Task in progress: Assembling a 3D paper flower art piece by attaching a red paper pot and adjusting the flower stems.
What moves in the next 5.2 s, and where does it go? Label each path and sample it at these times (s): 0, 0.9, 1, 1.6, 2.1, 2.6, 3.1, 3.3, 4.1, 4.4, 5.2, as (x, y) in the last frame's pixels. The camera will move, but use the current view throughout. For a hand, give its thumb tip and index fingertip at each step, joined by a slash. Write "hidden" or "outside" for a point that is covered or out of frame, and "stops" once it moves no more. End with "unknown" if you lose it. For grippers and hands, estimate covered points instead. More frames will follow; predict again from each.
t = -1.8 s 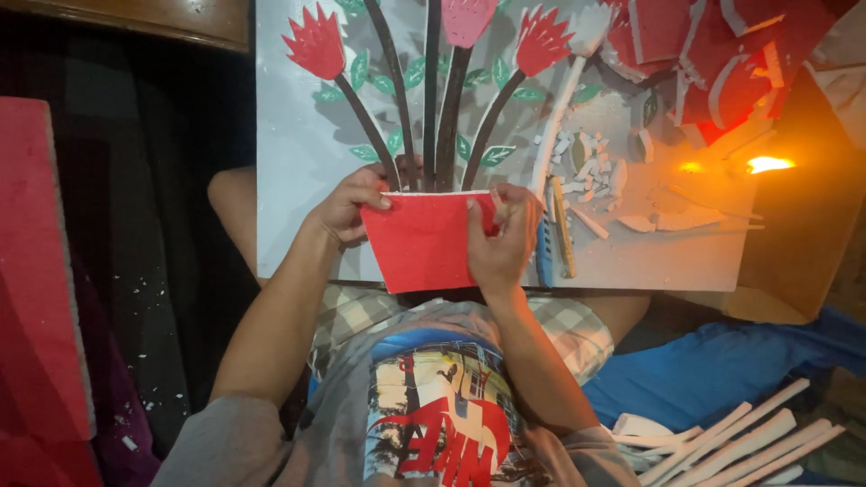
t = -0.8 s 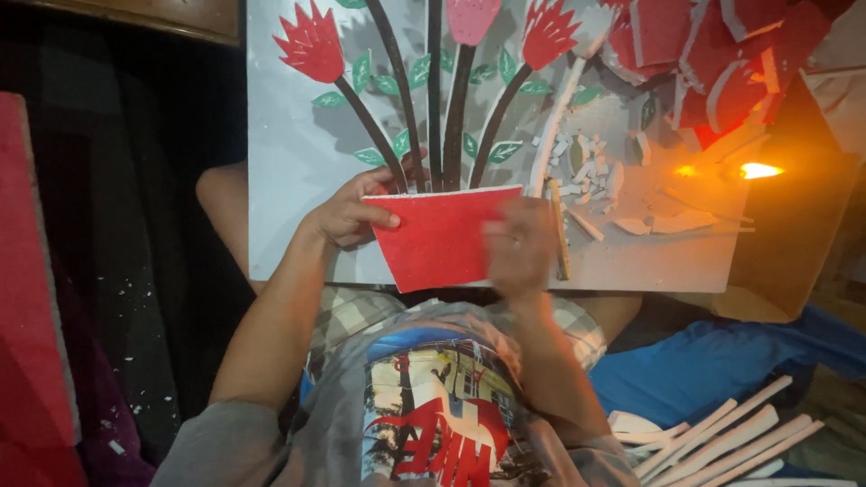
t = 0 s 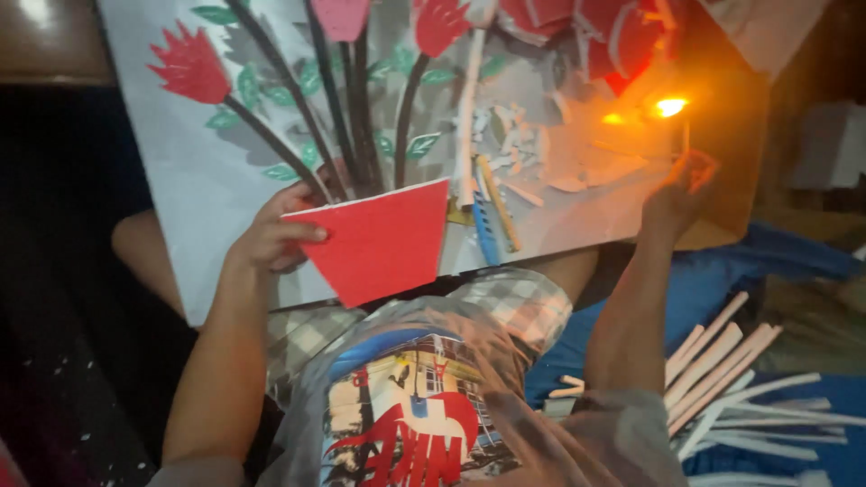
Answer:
red pot with foam flowers: (376, 237) (374, 237) (372, 236) (366, 278) (368, 288) (368, 294) (369, 291) (374, 287) (381, 279) (377, 282) (388, 297)
thin translucent glue stick: (686, 139) (678, 129) (674, 124) (388, 236) hidden hidden hidden (409, 259) (505, 210) (505, 215) (518, 217)
left hand: (327, 235)/(344, 183) (325, 242)/(333, 188) (328, 241)/(328, 190) (337, 283)/(349, 236) (337, 291)/(352, 254) (342, 296)/(350, 267) (339, 288)/(347, 260) (343, 286)/(352, 252) (336, 281)/(348, 225) (333, 290)/(348, 222) (340, 296)/(364, 237)
right hand: (693, 158)/(689, 158) (684, 134)/(691, 137) (678, 132)/(688, 134) (409, 229)/(404, 224) (409, 226)/(399, 237) (380, 237)/(391, 248) (407, 242)/(434, 251) (441, 250)/(458, 249) (422, 243)/(470, 238) (418, 243)/(468, 239) (429, 250)/(477, 244)

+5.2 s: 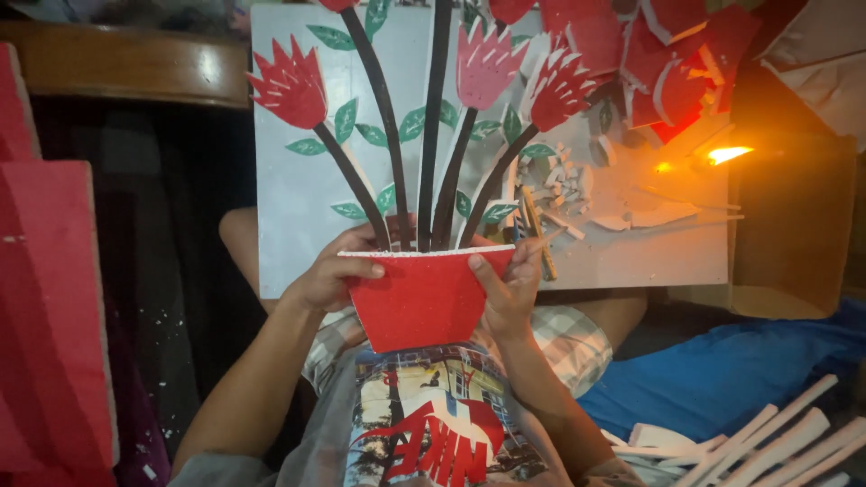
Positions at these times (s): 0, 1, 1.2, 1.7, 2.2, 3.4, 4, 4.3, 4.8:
red pot with foam flowers: (425, 289) (427, 295) (426, 300) (415, 287) (410, 268) (412, 270) (421, 278) (419, 291) (415, 298)
pink foam flower with dark stem: (513, 173) (513, 173) (513, 173) (513, 173) (513, 173) (508, 131) (510, 147) (394, 151) (419, 136)
thin translucent glue stick: (552, 237) hidden hidden hidden (643, 269) hidden hidden hidden (607, 259)
left hand: (384, 274)/(411, 232) (409, 293)/(422, 242) (407, 291)/(420, 244) (386, 273)/(385, 227) (368, 259)/(378, 213) (384, 259)/(378, 212) (388, 263)/(381, 213) (404, 274)/(398, 215) (395, 270)/(388, 223)
right hand: (467, 257)/(512, 259) (446, 214)/(494, 226) (441, 206)/(483, 224) (499, 219)/(507, 234) (629, 263)/(634, 255) (508, 165)/(526, 158) (536, 150)/(524, 118) (426, 160)/(419, 133) (435, 147)/(444, 116)

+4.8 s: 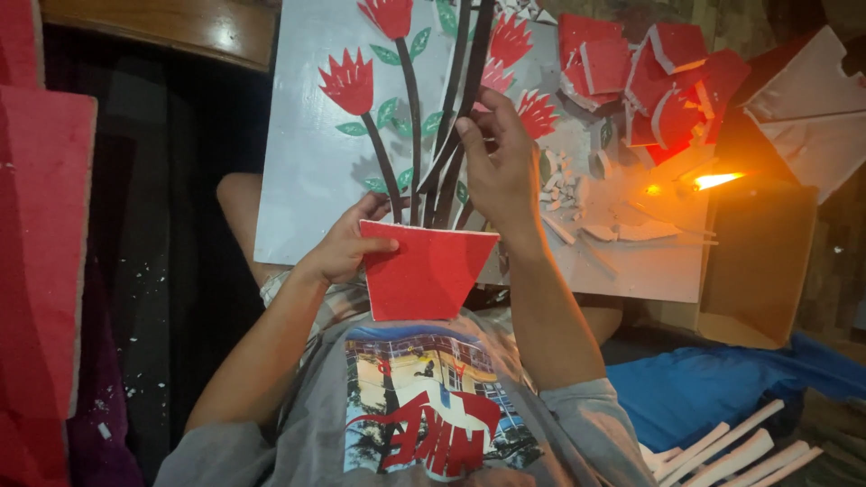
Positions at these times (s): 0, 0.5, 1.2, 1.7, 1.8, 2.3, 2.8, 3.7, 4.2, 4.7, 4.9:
red pot with foam flowers: (424, 264) (418, 261) (386, 236) (382, 213) stops
pink foam flower with dark stem: (471, 88) (441, 108) (501, 172) (467, 205) (486, 207) (460, 196) (487, 181) (512, 184) (496, 152) stops
blue utility knife: (532, 228) (532, 228) (532, 228) (532, 228) (532, 228) (532, 228) (524, 226) (554, 213) (532, 210) (525, 188) (523, 180)
left hand: (399, 243)/(396, 199) (389, 248)/(389, 191) (358, 210)/(318, 161) (439, 223)/(435, 205) (439, 222)/(436, 207) (461, 233)/(459, 217) (492, 202)/(487, 138) (513, 196)/(524, 185) (497, 166)/(503, 144) (501, 157)/(504, 135) (500, 158)/(505, 134)
right hand: (463, 120)/(473, 94) (440, 143)/(447, 113) (496, 207)/(504, 186) (463, 249)/(474, 227) (480, 248)/(490, 227) (458, 243)/(468, 219) (509, 251)/(530, 231) (541, 245)/(532, 231) (509, 251)/(528, 219) (499, 235)/(520, 201) (499, 229)/(518, 195)

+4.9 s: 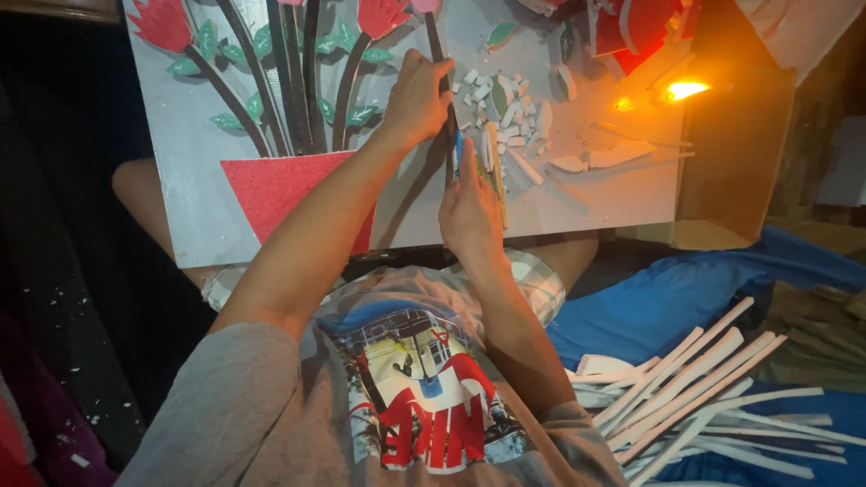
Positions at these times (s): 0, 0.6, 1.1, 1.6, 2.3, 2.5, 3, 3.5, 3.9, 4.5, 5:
red pot with foam flowers: (291, 195) (291, 195) (291, 195) (291, 195) (291, 195) (291, 195) (291, 195) (315, 201) (312, 211) (296, 251) (302, 260)
pink foam flower with dark stem: (444, 81) (443, 84) (449, 95) (448, 89) (444, 102) (430, 102) (420, 138) (455, 90) (373, 7) (254, 10) (259, 46)
blue utility knife: (459, 149) (456, 144) (459, 177) (472, 257) (479, 191) (462, 187) (394, 171) stops
left hand: (446, 93)/(447, 61) (447, 100)/(448, 62) (452, 95)/(450, 57) (449, 95)/(452, 59) (448, 121)/(462, 85) (435, 127)/(446, 89) (416, 193)/(375, 109) (256, 160)/(197, 142) (274, 153)/(260, 145) (276, 194)/(267, 174) (285, 202)/(270, 181)
right hand: (455, 183)/(472, 139) (453, 184)/(470, 135) (452, 218)/(468, 175) (473, 296)/(480, 249) (452, 176)/(478, 142) (446, 166)/(460, 134) (448, 162)/(439, 149) (443, 101)/(440, 94) (363, 19)/outside outside (264, 83)/(261, 19)

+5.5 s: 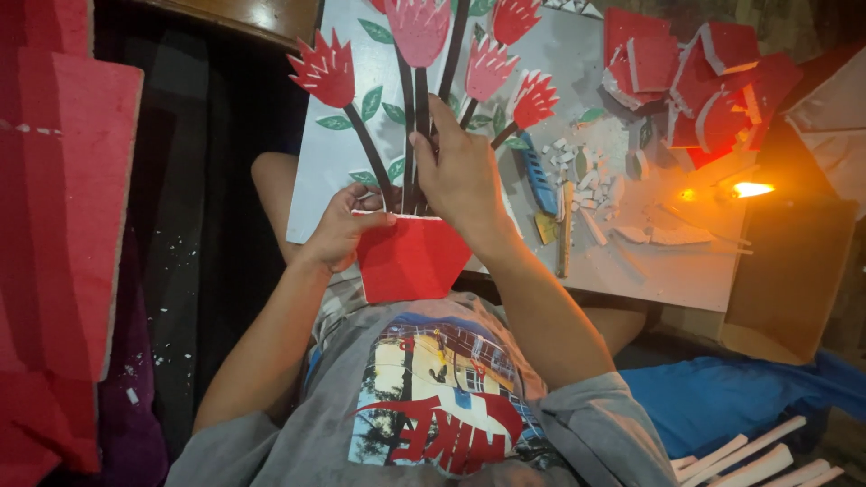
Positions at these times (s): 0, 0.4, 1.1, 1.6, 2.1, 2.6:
red pot with foam flowers: (411, 253) (411, 266) (411, 264) (409, 268) (412, 242) (432, 240)
pink foam flower with dark stem: (422, 101) (417, 126) (415, 138) (412, 146) (369, 106) (381, 115)
left hand: (394, 221)/(383, 194) (393, 238)/(387, 202) (398, 236)/(391, 208) (395, 241)/(389, 215) (385, 211)/(375, 180) (406, 204)/(402, 173)
right hand: (417, 137)/(427, 101) (413, 157)/(427, 132) (420, 173)/(427, 156) (420, 182)/(423, 168) (517, 196)/(516, 186) (465, 234)/(466, 216)

